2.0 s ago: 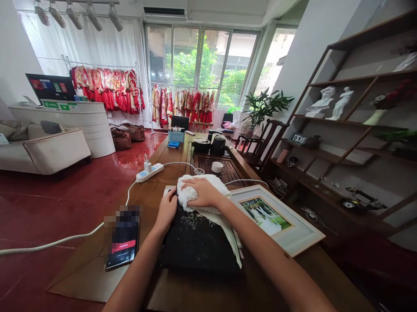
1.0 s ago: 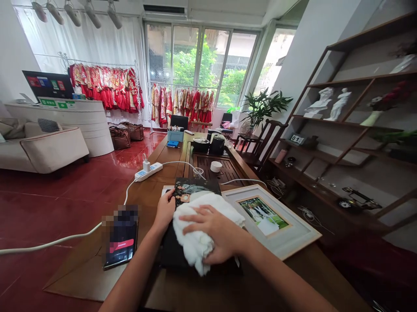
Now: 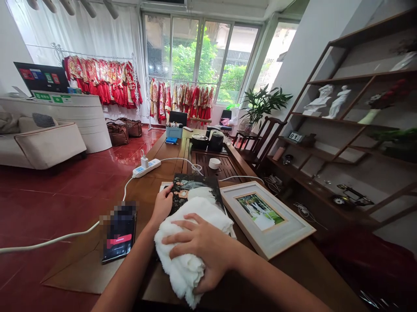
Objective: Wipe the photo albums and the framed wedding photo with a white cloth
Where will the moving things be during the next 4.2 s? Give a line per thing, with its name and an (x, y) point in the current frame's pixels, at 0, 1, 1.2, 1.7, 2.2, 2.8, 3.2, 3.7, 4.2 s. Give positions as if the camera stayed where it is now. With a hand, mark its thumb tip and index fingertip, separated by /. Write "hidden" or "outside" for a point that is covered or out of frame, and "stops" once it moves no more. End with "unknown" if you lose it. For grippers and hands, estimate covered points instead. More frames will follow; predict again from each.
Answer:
white cloth: (190, 243) (220, 209) (236, 200) (264, 214) (268, 214) stops
black wedding photo plaque with white back and gold stand: (194, 192) (194, 192) (194, 192) (194, 192) (194, 192) (197, 217) (204, 215) (218, 201) (220, 162)
left hand: (172, 193)/(176, 183) (173, 193)/(176, 184) (174, 194)/(177, 183) (174, 193)/(177, 183) (175, 193)/(178, 183) (180, 193)/(177, 182) (179, 192)/(178, 181) (180, 186)/(177, 173) (159, 179)/(167, 171)
right hand: (194, 290)/(171, 262) (216, 227)/(207, 208) (233, 202)/(230, 186) (249, 212)/(245, 199) (230, 209)/(233, 213) (216, 207)/(225, 216) (222, 203)/(225, 206) (235, 192)/(239, 189) (241, 195)/(246, 188)

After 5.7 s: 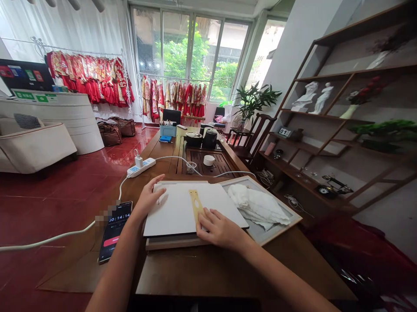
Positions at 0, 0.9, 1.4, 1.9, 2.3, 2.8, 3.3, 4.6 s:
white cloth: (258, 205) (258, 205) (258, 205) (258, 205) (258, 205) (252, 203) (248, 189) (227, 219)
left hand: (167, 191)/(165, 177) (166, 190)/(165, 177) (165, 192)/(166, 181) (163, 192)/(164, 182) (164, 192)/(165, 182) (168, 191)/(168, 182) (198, 213)/(192, 195) (197, 213)/(194, 195)
right hand: (203, 227)/(198, 226) (204, 237)/(198, 233) (209, 236)/(197, 232) (207, 243)/(200, 232) (236, 207)/(235, 193) (245, 212)/(242, 190) (247, 196)/(249, 178) (227, 248)/(212, 217)

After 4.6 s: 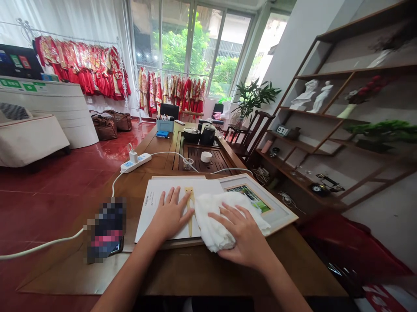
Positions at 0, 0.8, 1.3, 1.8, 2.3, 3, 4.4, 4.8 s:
white cloth: (225, 218) (225, 196) (229, 205) (223, 194) (227, 206) (229, 212) (235, 217) (221, 183)
right hand: (223, 247)/(208, 215) (206, 218)/(203, 192) (209, 228)/(205, 198) (204, 215)/(202, 191) (211, 230)/(205, 200) (215, 241)/(206, 208) (221, 226)/(213, 201) (209, 199)/(202, 180)

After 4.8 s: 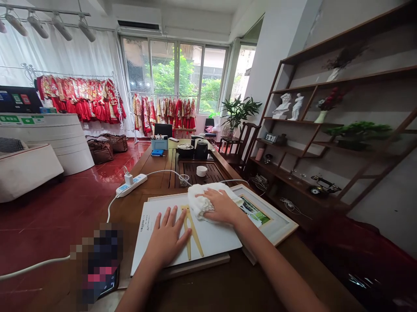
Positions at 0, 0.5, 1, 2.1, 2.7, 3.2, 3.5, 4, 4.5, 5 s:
white cloth: (212, 199) (221, 231) (212, 203) (211, 203) (222, 230) (215, 203) (221, 225) (215, 210) (219, 217) (219, 219)
right hand: (205, 216)/(197, 197) (220, 264)/(202, 231) (202, 216)/(197, 198) (202, 220)/(196, 199) (216, 254)/(204, 224) (205, 220)/(201, 202) (215, 252)/(203, 223) (207, 227)/(201, 206) (211, 234)/(202, 211) (212, 240)/(203, 213)

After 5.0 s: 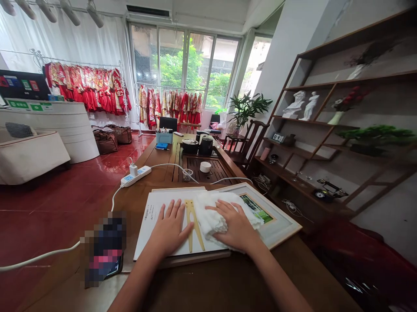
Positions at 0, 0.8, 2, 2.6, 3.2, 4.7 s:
white cloth: (223, 215) (228, 226) (205, 196) (215, 196) (225, 224) (226, 226)
right hand: (215, 234)/(207, 209) (218, 251)/(209, 221) (198, 211)/(192, 194) (209, 211)/(203, 193) (221, 248)/(209, 219) (220, 253)/(208, 222)

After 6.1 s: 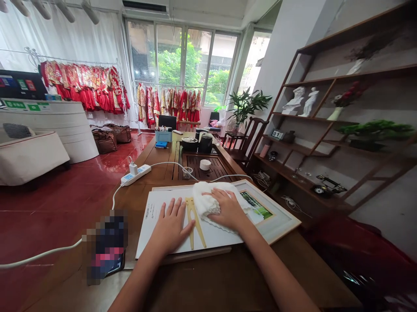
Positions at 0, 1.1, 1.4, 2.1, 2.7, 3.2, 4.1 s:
white cloth: (218, 202) (218, 204) (215, 197) (224, 222) (215, 195) (223, 227) (222, 223)
right hand: (208, 216)/(204, 196) (207, 218)/(202, 198) (205, 211)/(201, 192) (215, 241)/(206, 214) (206, 208)/(202, 191) (219, 235)/(207, 219) (213, 233)/(202, 210)

